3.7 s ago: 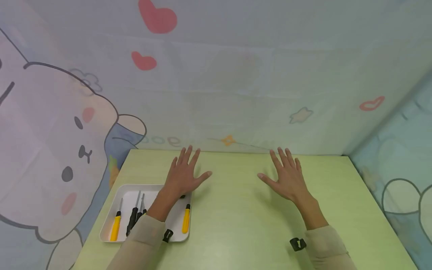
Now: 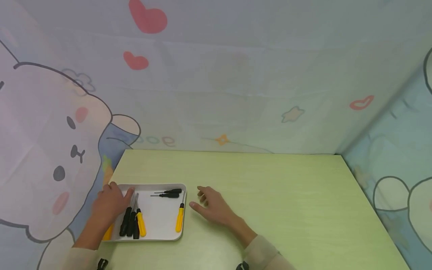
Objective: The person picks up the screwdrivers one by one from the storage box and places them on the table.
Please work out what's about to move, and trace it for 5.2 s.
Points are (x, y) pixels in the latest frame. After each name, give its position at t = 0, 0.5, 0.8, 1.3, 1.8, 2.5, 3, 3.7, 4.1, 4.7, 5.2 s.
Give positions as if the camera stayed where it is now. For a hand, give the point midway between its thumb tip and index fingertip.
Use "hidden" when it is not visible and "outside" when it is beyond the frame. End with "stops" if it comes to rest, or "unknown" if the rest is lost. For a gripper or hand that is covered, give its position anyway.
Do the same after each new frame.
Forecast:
white plastic storage tray: (143, 212) (143, 212) (144, 212) (143, 212) (147, 211) (160, 201) (175, 198) (195, 190) (206, 187) (216, 185) (221, 186)
left hand: (127, 185) (118, 196) (119, 197) (118, 197) (121, 195) (131, 189) (140, 187) (160, 180) (171, 177) (181, 174) (188, 175)
right hand: (195, 192) (188, 201) (186, 207) (184, 210) (188, 208) (200, 199) (213, 195) (231, 187) (241, 185) (250, 183) (254, 184)

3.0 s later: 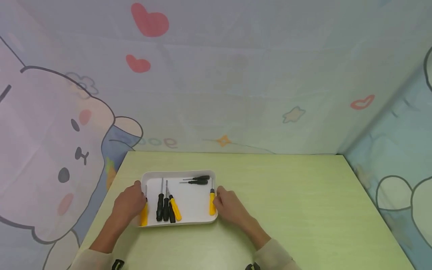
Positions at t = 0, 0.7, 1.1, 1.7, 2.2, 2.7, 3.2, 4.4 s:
white plastic storage tray: (178, 199) (197, 190) (208, 188) (219, 185) (223, 187) (228, 188) stops
left hand: (143, 189) (162, 181) (173, 178) (183, 175) (190, 176) (193, 177) stops
right hand: (215, 195) (233, 188) (243, 185) (252, 183) (256, 184) (259, 186) stops

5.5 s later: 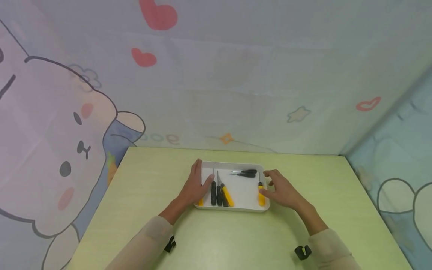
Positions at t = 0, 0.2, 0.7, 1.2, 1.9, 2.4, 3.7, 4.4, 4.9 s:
right hand: (258, 179) (255, 182) (255, 187) (254, 190) stops

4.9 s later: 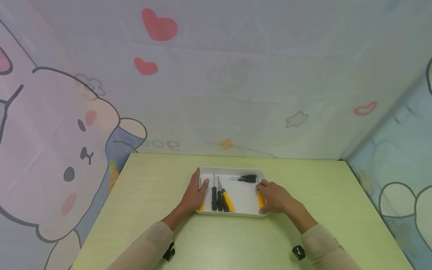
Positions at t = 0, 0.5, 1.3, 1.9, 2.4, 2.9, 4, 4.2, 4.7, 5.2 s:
yellow-handled screwdriver: (261, 198) (260, 198) (259, 196) (259, 195) (261, 193) (263, 192) (269, 190) stops
right hand: (254, 196) (254, 196) (253, 193) (253, 193) (254, 191) (256, 189) (262, 188) stops

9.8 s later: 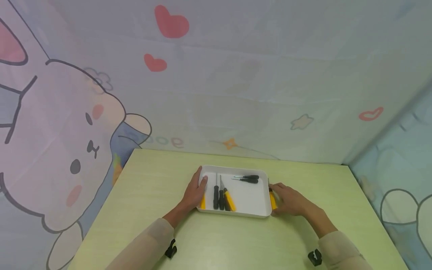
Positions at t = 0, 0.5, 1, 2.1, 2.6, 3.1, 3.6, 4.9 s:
right hand: (265, 195) (266, 189) (266, 186) (261, 181) (258, 178) (255, 178) (252, 179) (242, 181)

